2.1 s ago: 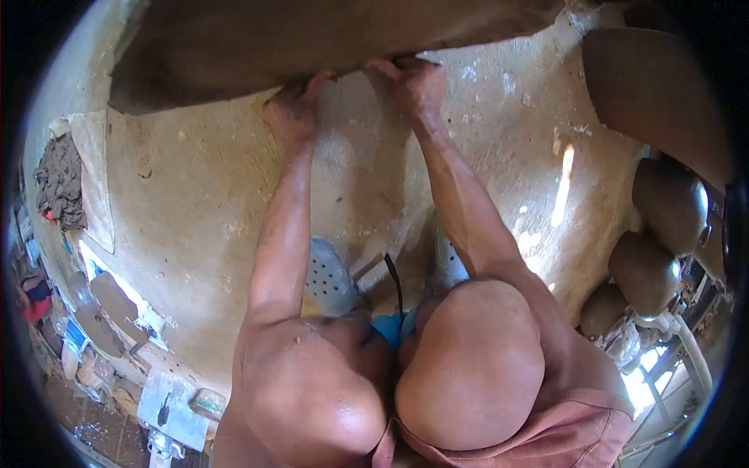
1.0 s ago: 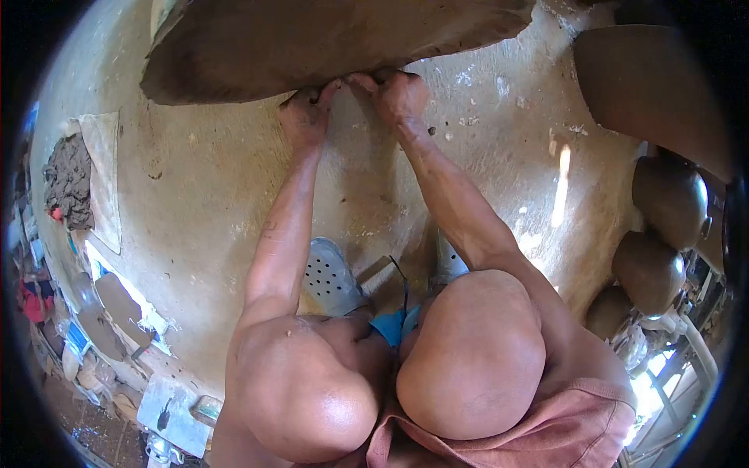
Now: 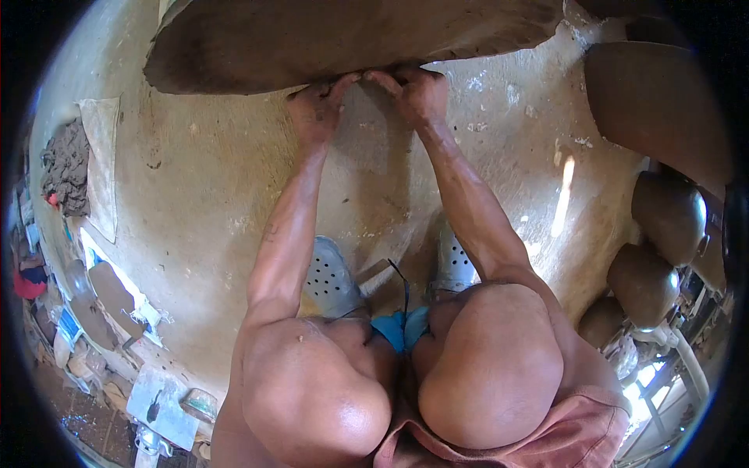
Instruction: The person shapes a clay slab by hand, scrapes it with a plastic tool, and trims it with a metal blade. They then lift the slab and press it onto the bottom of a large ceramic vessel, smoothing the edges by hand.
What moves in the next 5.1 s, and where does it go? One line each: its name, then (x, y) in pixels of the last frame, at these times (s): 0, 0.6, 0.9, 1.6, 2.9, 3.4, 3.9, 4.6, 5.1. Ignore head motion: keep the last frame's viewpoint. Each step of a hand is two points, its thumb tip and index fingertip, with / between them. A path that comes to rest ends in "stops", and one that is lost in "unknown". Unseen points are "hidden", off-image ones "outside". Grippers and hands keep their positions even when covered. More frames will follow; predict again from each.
left hand: (355, 73)/(339, 92) (326, 78)/(307, 98) (326, 76)/(299, 94) (296, 80)/(272, 71) (290, 99)/(271, 85) (267, 69)/(225, 50) (265, 79)/(233, 59) (216, 83)/(113, 67) (235, 72)/(160, 4)
right hand: (368, 75)/(387, 72) (347, 73)/(367, 71) (342, 75)/(359, 66) (344, 96)/(364, 97) (382, 129)/(398, 128) (493, 47)/(532, 33) (471, 47)/(487, 30) (520, 42)/(582, 13) (502, 14)/outside

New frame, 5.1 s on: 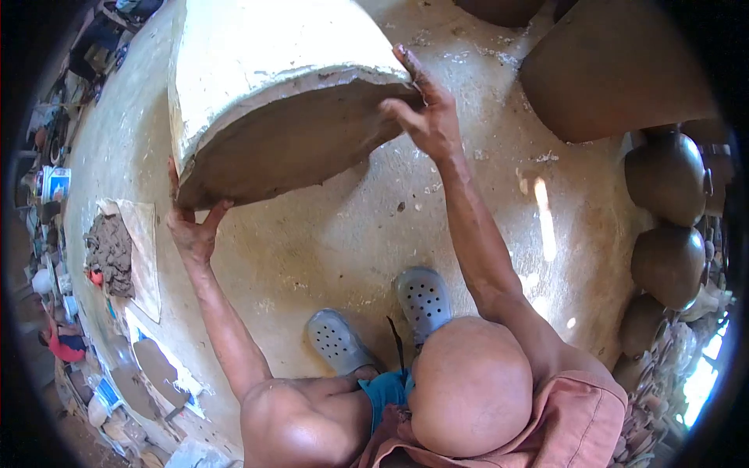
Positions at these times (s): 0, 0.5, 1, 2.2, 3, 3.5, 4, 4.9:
left hand: (229, 196)/(174, 156) (230, 200)/(174, 157) (231, 200)/(176, 155) (222, 158)/(171, 129) (236, 147)/(173, 117) (227, 163)/(166, 131) (229, 188)/(198, 168) (230, 189)/(216, 179)
right hand: (376, 100)/(395, 54) (363, 88)/(391, 51) (338, 91)/(379, 35) (317, 91)/(335, 30) (315, 93)/(337, 29) (370, 90)/(400, 26) (400, 95)/(406, 86) (393, 109)/(408, 91)

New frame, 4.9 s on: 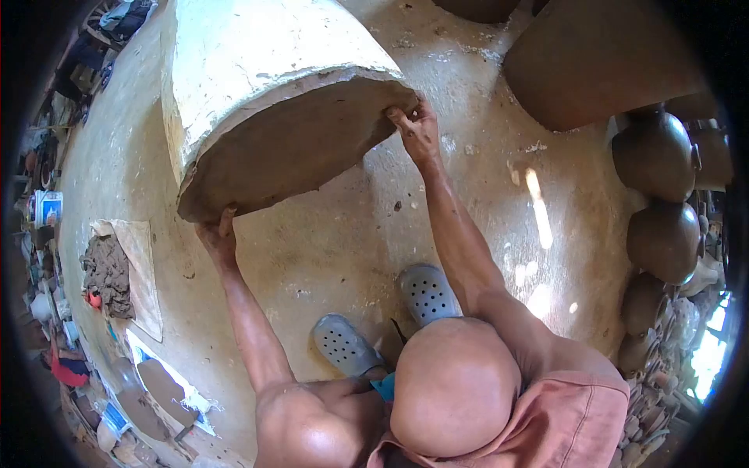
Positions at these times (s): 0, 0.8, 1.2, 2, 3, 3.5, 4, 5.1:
left hand: (228, 200)/(212, 191) (248, 201)/(230, 189) (253, 200)/(233, 189) (265, 201)/(241, 185) (281, 196)/(267, 186) (286, 210)/(248, 190) (238, 161)/(200, 140) (242, 136)/(213, 90)
right hand: (385, 110)/(398, 92) (377, 121)/(384, 107) (374, 128)/(382, 111) (364, 143)/(388, 116) (353, 154)/(387, 125) (366, 158)/(397, 116) (335, 99)/(323, 70) (269, 120)/(253, 55)

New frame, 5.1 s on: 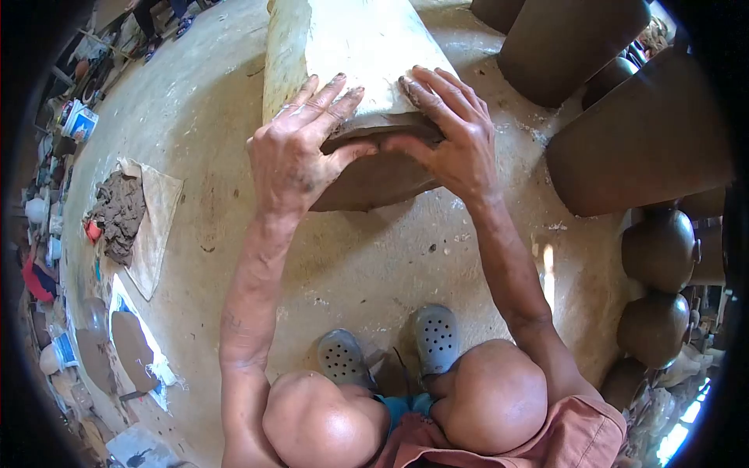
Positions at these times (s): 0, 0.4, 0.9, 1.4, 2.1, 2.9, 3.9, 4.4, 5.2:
strip of excess brown clay: hidden hidden hidden hidden hidden (371, 148) (383, 196) (370, 211) (366, 222)
left hand: (363, 136)/(363, 87) (359, 139)/(360, 91) (339, 145)/(341, 91) (330, 155)/(316, 92) (327, 152)/(311, 102) (329, 163)/(344, 158) (295, 219)/(277, 195) (315, 230)/(300, 216) (355, 257)/(333, 236)
right hand: (392, 135)/(406, 78) (388, 134)/(407, 82) (405, 133)/(422, 79) (419, 131)/(435, 82) (410, 143)/(429, 79) (412, 149)/(410, 144) (474, 173)/(481, 154) (429, 225)/(441, 211) (399, 238)/(407, 227)

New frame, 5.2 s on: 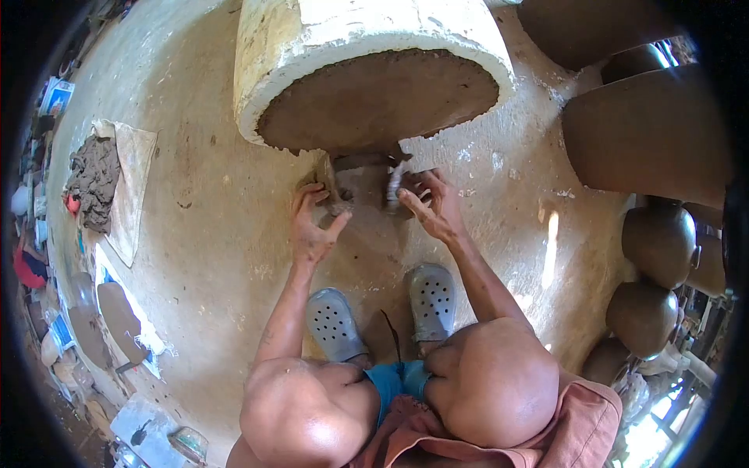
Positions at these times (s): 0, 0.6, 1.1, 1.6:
strip of excess brown clay: (360, 170) (358, 191) (352, 227) (352, 227)
left hand: (348, 211)/(322, 186) (341, 181)/(331, 167) (310, 228)/(305, 220) (297, 284)/(286, 257)
right hand: (400, 192)/(409, 179) (367, 186)/(387, 164) (419, 154)/(439, 144) (409, 138)/(428, 119)

